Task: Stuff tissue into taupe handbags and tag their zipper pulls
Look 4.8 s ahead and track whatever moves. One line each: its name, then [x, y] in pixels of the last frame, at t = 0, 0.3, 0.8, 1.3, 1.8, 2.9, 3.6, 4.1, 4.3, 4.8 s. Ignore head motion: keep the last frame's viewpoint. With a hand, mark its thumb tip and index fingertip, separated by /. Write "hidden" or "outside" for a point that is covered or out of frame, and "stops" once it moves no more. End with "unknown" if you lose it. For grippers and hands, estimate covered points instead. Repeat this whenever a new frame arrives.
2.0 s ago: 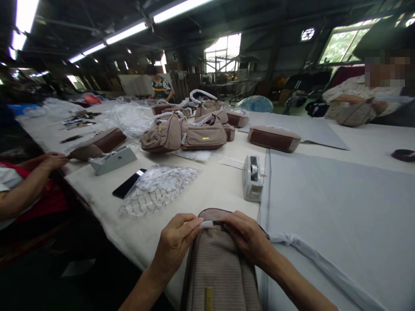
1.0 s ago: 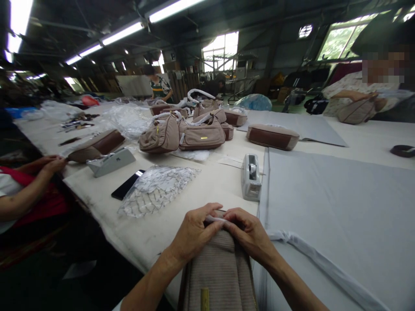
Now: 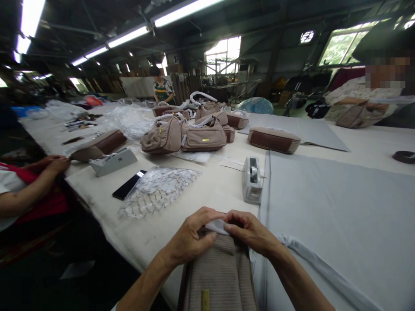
small white tissue wrapper: [217, 226] [220, 228] [221, 216] [216, 220] [216, 223] [209, 221] [209, 225] [216, 229] [217, 230] [211, 232]
left hand: [214, 232]/[224, 217] [218, 222]/[219, 226] [224, 219]/[223, 223] [219, 217]/[217, 218] [217, 215]/[214, 224] [212, 225]/[214, 225] [209, 228]/[215, 227] [209, 230]/[215, 232] [210, 231]/[217, 233] [216, 232]/[219, 234]
right hand: [224, 225]/[222, 228] [225, 223]/[224, 223] [229, 224]/[232, 229] [222, 221]/[222, 229] [218, 222]/[223, 230] [217, 225]/[216, 230] [222, 227]/[216, 231] [221, 226]/[217, 229] [218, 232]/[220, 236] [220, 235]/[220, 237]

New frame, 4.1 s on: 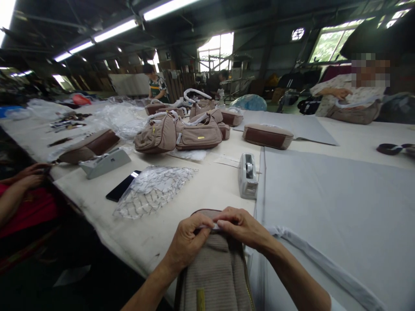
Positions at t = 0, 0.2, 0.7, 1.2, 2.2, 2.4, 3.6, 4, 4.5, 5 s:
taupe handbag with wrapped strap: [213, 271] [215, 271] [216, 274] [219, 263] [220, 261] [215, 263] [214, 268] [214, 272] [215, 287] [217, 293]
small white tissue wrapper: [214, 225] [215, 226] [210, 229] [210, 233] [211, 230] [213, 231] [215, 234] [212, 235] [211, 234] [209, 236]
left hand: [207, 227]/[214, 229] [208, 228]/[215, 230] [214, 229]/[217, 230] [210, 232]/[211, 239] [210, 230]/[211, 237] [207, 233]/[212, 235] [208, 236]/[215, 242] [209, 236]/[214, 239] [212, 235]/[210, 240] [216, 239]/[208, 242]
right hand: [219, 222]/[215, 225] [216, 228]/[219, 232] [219, 231]/[219, 233] [250, 191]/[250, 193] [252, 192]/[253, 196] [246, 198]/[251, 203] [216, 238]/[220, 243] [212, 240]/[218, 247] [211, 241]/[218, 246] [208, 245]/[214, 248]

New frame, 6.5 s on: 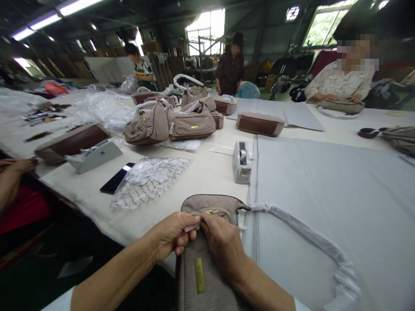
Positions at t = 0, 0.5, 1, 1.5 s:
taupe handbag with wrapped strap: [211, 261] [211, 260] [211, 257] [211, 250]
small white tissue wrapper: [193, 226] [192, 228] [199, 214] [201, 207]
left hand: [206, 218]/[197, 230] [202, 215]/[197, 230] [200, 203]/[195, 224] [202, 204]/[200, 214]
right hand: [205, 224]/[199, 223] [201, 217]/[199, 217] [222, 234]/[219, 218] [229, 233]/[231, 222]

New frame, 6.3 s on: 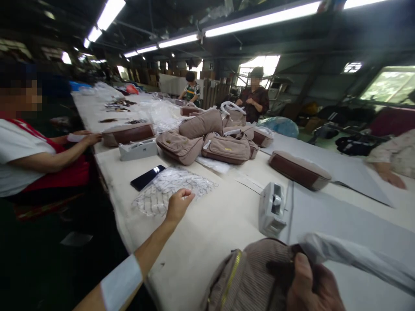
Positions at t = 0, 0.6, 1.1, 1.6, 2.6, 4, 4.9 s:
small white tissue wrapper: [191, 194] [262, 275] [251, 274] [268, 276] [271, 276] [248, 269] [254, 274]
left hand: [195, 196]/[194, 198] [257, 276]/[260, 283] [245, 275]/[252, 274] [266, 282]/[271, 278] [275, 282]/[273, 283] [256, 269]/[256, 270] [257, 276]/[262, 282]

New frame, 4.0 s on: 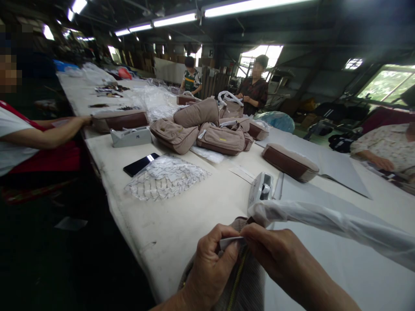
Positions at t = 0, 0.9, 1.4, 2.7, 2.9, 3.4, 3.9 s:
taupe handbag with wrapped strap: [239, 285] [244, 286] [242, 283] [244, 278] [240, 279] [237, 276] [232, 282]
small white tissue wrapper: [231, 242] [236, 246] [240, 244] [240, 240] [236, 239] [232, 239] [245, 246]
left hand: [238, 242]/[239, 243] [238, 248]/[243, 252] [243, 241]/[238, 251] [242, 241]/[235, 250] [239, 241]/[232, 250] [227, 243]/[228, 248] [238, 251]/[243, 255]
right hand: [249, 239]/[247, 249] [260, 251]/[247, 237] [259, 255]/[245, 239] [275, 194]/[273, 201] [273, 208]/[277, 216] [274, 229]/[276, 234] [247, 253]/[256, 265]

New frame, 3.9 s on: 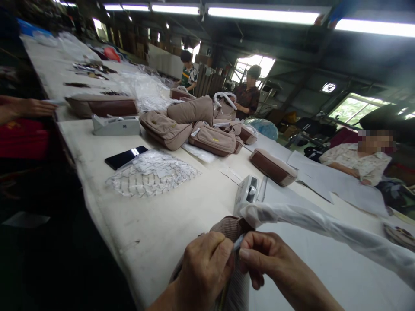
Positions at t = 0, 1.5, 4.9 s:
taupe handbag with wrapped strap: [224, 278] [217, 295] [217, 250]
small white tissue wrapper: [237, 244] [230, 249] hidden
left hand: [229, 249]/[234, 252] [230, 256]/[225, 262] [156, 173]/[155, 174]
right hand: [240, 251]/[246, 262] [231, 256]/[238, 259] unknown

